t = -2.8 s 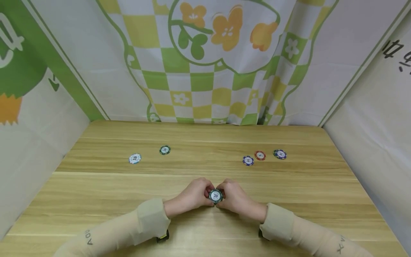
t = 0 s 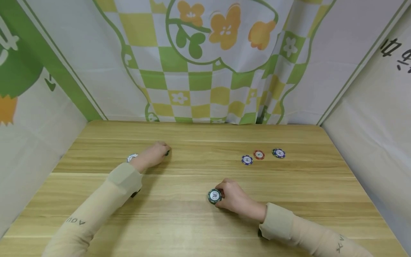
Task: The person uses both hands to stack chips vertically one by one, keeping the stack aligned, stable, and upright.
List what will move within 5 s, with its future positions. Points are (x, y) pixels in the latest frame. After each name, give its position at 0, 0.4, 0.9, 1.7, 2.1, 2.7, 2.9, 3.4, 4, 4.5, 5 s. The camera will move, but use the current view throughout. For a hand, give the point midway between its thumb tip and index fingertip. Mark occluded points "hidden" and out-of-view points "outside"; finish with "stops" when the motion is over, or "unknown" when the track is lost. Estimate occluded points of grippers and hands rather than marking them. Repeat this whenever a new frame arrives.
green poker chip: (167, 153) (167, 155) (166, 159) (181, 169) (187, 175) (194, 183) (196, 184) (202, 186) (208, 191) (211, 192) (212, 193)
left hand: (164, 152) (164, 155) (164, 156) (177, 167) (185, 173) (192, 179) (195, 180) (198, 180) (201, 185) (204, 189) (204, 193)

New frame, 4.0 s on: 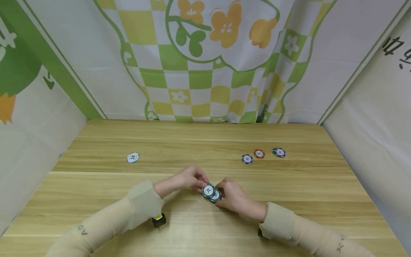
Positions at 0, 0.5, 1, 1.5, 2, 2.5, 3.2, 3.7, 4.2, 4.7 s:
left hand: (201, 184) (204, 188) (204, 192) (206, 194) (206, 194) (204, 194) (180, 176) (163, 161) (148, 152) (139, 150)

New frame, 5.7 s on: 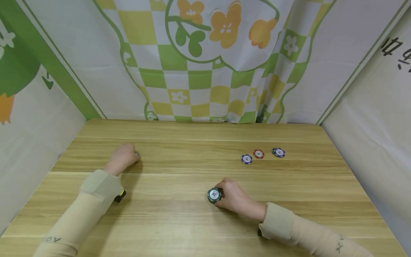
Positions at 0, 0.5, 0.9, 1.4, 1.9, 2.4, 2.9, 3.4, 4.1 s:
white poker chip: (137, 153) (139, 155) (138, 157) (143, 157) (157, 161) (169, 166) (180, 172) (188, 177) (198, 190)
left hand: (132, 157) (135, 155) (135, 154) (140, 154) (152, 158) (165, 166) (176, 172) (183, 176) (196, 185)

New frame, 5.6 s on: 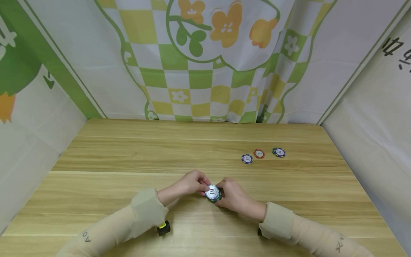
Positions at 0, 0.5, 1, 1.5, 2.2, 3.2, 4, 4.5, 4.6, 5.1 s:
blue poker chip: (247, 158) (247, 158) (247, 158) (247, 158) (247, 158) (247, 158) (246, 159) (245, 161) (246, 162) (246, 168)
left hand: (204, 187) (206, 188) (206, 188) (209, 191) (208, 196) unknown
right hand: (210, 195) (211, 196) (211, 196) (210, 196) (220, 187) (234, 163) (238, 159) (238, 160) (238, 162) (238, 166)

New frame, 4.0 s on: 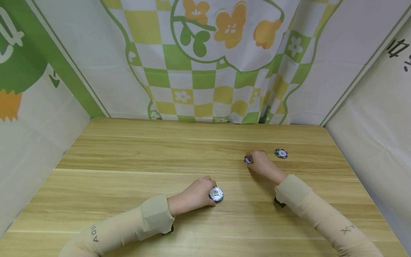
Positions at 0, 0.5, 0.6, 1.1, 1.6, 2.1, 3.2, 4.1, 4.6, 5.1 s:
blue poker chip: (249, 159) (248, 162) (248, 162) (249, 168) (246, 176) (237, 180) (223, 189) (217, 192) stops
right hand: (240, 159) (241, 161) (241, 162) (240, 166) (239, 170) (233, 174) (219, 184) (214, 187) (214, 187) (216, 179)

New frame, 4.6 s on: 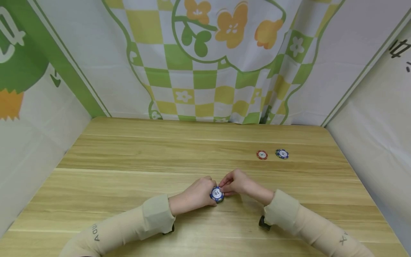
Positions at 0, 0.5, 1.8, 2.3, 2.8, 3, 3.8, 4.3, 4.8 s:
blue poker chip: (283, 153) (283, 153) hidden hidden (280, 152) (280, 152) (284, 157) (284, 171) (279, 172)
right hand: (215, 188) (217, 179) (256, 152) (266, 148) (271, 152) (272, 153) (276, 158) (272, 167) (268, 168)

